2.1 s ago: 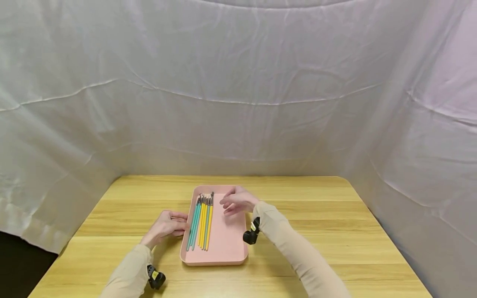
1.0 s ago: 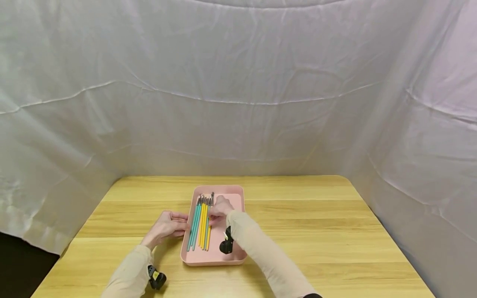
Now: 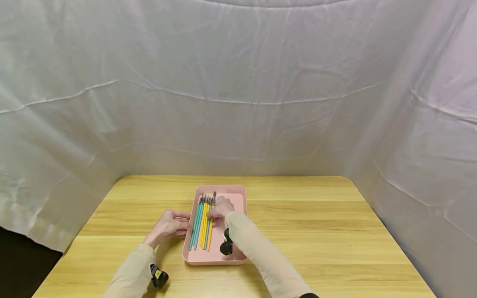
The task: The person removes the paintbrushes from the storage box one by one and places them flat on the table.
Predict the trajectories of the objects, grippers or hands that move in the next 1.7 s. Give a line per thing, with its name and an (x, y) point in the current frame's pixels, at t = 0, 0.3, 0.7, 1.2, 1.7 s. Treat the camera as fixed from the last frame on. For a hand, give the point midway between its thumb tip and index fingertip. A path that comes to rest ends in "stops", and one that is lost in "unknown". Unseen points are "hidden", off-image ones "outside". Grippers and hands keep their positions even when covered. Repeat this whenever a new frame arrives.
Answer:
yellow paintbrush with dark bristles: (212, 221) (212, 221) (212, 220) (217, 215) (228, 212)
right hand: (212, 214) (211, 214) (211, 214) (219, 210) (228, 206)

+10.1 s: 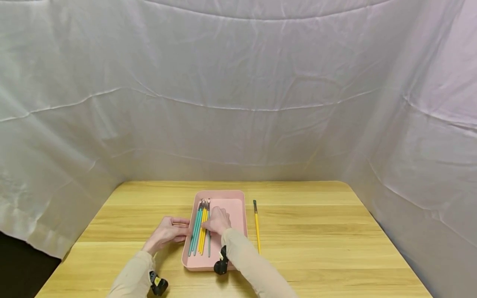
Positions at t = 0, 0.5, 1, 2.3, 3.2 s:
pale green paintbrush: (209, 228) (212, 225) (215, 222) (252, 221) (263, 225)
right hand: (207, 223) (213, 221) (215, 218) (251, 217) (262, 222)

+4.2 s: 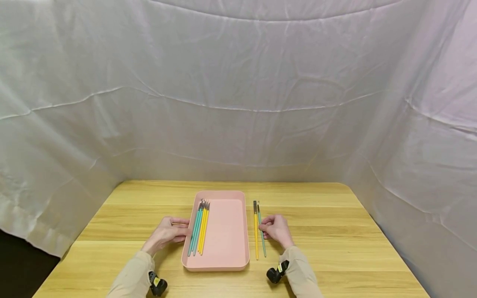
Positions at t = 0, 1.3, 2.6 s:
right hand: (261, 227) (260, 220) (227, 217)

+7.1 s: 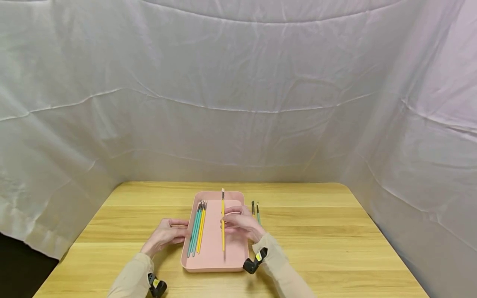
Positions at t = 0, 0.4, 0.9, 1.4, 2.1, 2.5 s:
yellow paintbrush with white bristles: (224, 220) (239, 219) (252, 219) (260, 222) (265, 227) (265, 229)
right hand: (224, 217) (239, 216) (253, 217) (260, 219) (265, 223) (265, 226)

